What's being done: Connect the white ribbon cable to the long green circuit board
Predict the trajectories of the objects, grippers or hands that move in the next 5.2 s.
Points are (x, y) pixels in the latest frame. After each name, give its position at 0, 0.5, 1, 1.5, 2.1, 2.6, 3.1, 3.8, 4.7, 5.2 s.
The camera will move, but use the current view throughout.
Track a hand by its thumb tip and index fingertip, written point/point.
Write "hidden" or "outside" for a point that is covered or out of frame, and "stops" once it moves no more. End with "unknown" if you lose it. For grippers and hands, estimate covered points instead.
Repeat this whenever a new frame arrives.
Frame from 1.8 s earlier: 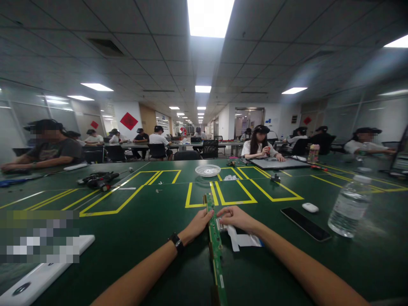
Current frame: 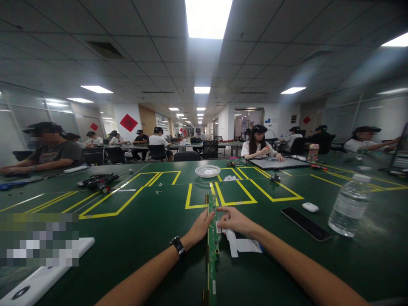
long green circuit board: (212, 245) (211, 244) (210, 243) (232, 211) (231, 200) (233, 201) (233, 203) (235, 201) (237, 199) (232, 203)
white ribbon cable: (238, 244) (238, 245) (233, 240) (259, 214) (262, 216) (262, 216) (257, 218) (257, 218) (252, 216) (251, 217)
left hand: (215, 212)/(219, 211) (214, 209)/(218, 207) (212, 208)/(214, 206) (186, 197)/(186, 196) (195, 201)/(194, 198) (199, 204)/(199, 200) (200, 205)/(200, 202) (201, 205)/(201, 202) (202, 206)/(203, 203) (203, 208)/(204, 204)
right hand: (218, 227)/(214, 210) (217, 226)/(214, 209) (214, 223)/(213, 207) (253, 198)/(252, 192) (254, 201)/(251, 196) (253, 202)/(253, 197) (254, 202)/(253, 199) (254, 201)/(250, 198) (253, 203)/(251, 200) (250, 201)/(252, 199)

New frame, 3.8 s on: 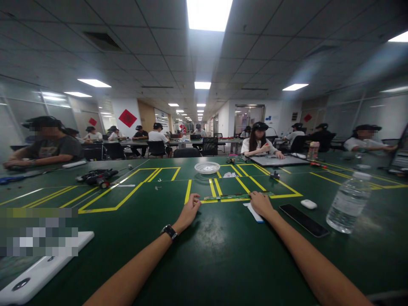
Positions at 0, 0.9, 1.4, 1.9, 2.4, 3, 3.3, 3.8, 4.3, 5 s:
long green circuit board: (235, 197) (236, 196) (232, 200) (236, 195) (237, 196) (235, 221) (235, 221) (220, 223) (209, 234) (199, 233)
white ribbon cable: (255, 212) (251, 213) (250, 213) (256, 210) (256, 210) (256, 210) (256, 210) (256, 210) (256, 211) (248, 220)
left hand: (200, 201)/(201, 198) (201, 201)/(202, 198) (202, 204)/(203, 200) (203, 204)/(204, 200) (204, 205)/(206, 202) (204, 205)/(205, 202) (205, 207)/(207, 205) (203, 199)/(207, 205) (198, 200)/(200, 200) (200, 196)/(200, 198)
right hand: (253, 198)/(250, 195) (252, 199)/(251, 196) (249, 198)/(251, 196) (250, 198)/(248, 192) (224, 208)/(221, 197) (220, 208)/(219, 201) (226, 212)/(225, 205) (217, 221)/(214, 219) (250, 198)/(257, 201) (234, 204)/(235, 200)

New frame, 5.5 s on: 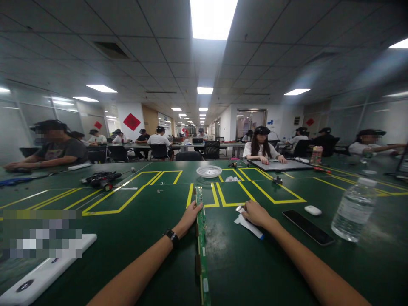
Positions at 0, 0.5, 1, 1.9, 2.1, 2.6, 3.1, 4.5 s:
long green circuit board: (202, 238) (207, 241) (208, 242) (209, 242) (209, 242) (208, 242) (208, 239) (234, 216)
white ribbon cable: (247, 224) (232, 232) (234, 231) (233, 232) (233, 233) (233, 234) (232, 234) (266, 221)
left hand: (204, 203)/(205, 205) (211, 207)/(211, 208) (213, 209)/(216, 206) (213, 208)/(216, 207) (214, 209)/(216, 208) (214, 210)/(217, 208) (213, 209)/(215, 207) (201, 203)/(202, 202)
right hand: (245, 212)/(245, 210) (223, 222)/(220, 218) (223, 218)/(226, 222) (220, 216)/(225, 222) (220, 216)/(225, 222) (218, 217)/(222, 224) (217, 216)/(219, 223) (259, 204)/(256, 204)

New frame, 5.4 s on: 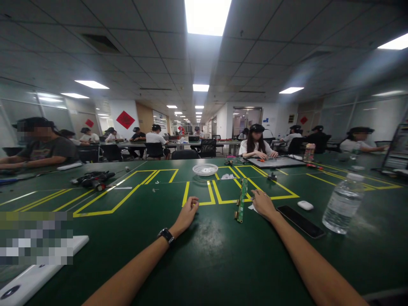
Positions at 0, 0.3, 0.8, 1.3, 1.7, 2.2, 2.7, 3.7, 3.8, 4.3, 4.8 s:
long green circuit board: (242, 200) (242, 200) (233, 194) (234, 194) (228, 216) (233, 231) (231, 220) (226, 231) (226, 230) (224, 232) (215, 234)
white ribbon cable: (254, 207) (256, 207) (265, 208) (265, 208) (265, 208) (265, 208) (265, 208) (265, 208) (265, 208) (249, 214) (248, 214)
left hand: (198, 203)/(199, 201) (198, 204)/(199, 201) (198, 204)/(200, 201) (200, 209)/(203, 205) (201, 209)/(203, 206) (201, 210)/(204, 207) (203, 211)/(206, 210) (200, 204)/(204, 210) (200, 205)/(204, 210) (203, 204)/(203, 209) (201, 201)/(202, 207)
right hand: (254, 198)/(252, 191) (259, 197)/(253, 195) (245, 205)/(235, 197) (224, 209)/(221, 200) (220, 207)/(217, 204) (222, 213)/(219, 207) (226, 214)/(226, 214) (230, 201)/(229, 197) (243, 198)/(244, 195) (243, 204)/(243, 205) (242, 205)/(243, 202)

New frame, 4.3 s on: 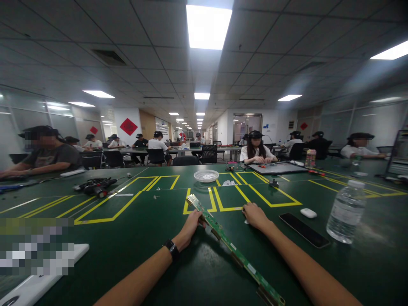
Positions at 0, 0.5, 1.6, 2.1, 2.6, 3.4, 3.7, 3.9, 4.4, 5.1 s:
long green circuit board: (226, 241) (216, 243) (211, 248) (211, 248) (211, 247) (208, 247) stops
white ribbon cable: (250, 221) (249, 222) (236, 240) (236, 241) (236, 241) (235, 244) stops
left hand: (203, 211)/(204, 216) (202, 208)/(203, 214) (211, 215)/(213, 220) (211, 215)/(213, 220) (212, 215)/(214, 219) (212, 216)/(213, 220) (211, 216)/(212, 219) (210, 215)/(212, 216) (211, 215)/(210, 210) (211, 215)/(210, 209)
right hand: (244, 211)/(244, 212) (243, 212)/(244, 210) (215, 221)/(216, 228) (215, 222)/(216, 228) (215, 222)/(216, 229) (214, 225)/(214, 232) stops

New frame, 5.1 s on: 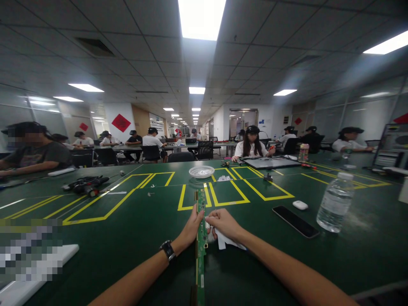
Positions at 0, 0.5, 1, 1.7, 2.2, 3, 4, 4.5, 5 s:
long green circuit board: (201, 241) (227, 211) (232, 209) (233, 205) (235, 190) (235, 190) (229, 197) (221, 219) (219, 220)
white ribbon cable: (225, 240) (253, 211) (259, 216) (253, 211) (251, 210) hidden (264, 206) (264, 206) (264, 213)
left hand: (205, 210)/(205, 205) (191, 201)/(193, 201) (193, 203)/(195, 202) (194, 204)/(196, 202) (195, 205)/(197, 202) (199, 208)/(202, 206) (199, 208)/(202, 206) (199, 208)/(202, 207) (201, 213)/(204, 209)
right hand: (206, 218)/(206, 224) (244, 192)/(244, 198) (252, 202)/(248, 202) (252, 201)/(249, 200) (253, 200)/(248, 189) (250, 198)/(247, 194) (241, 200)/(237, 196) (234, 209)/(229, 206) (262, 199)/(264, 201)

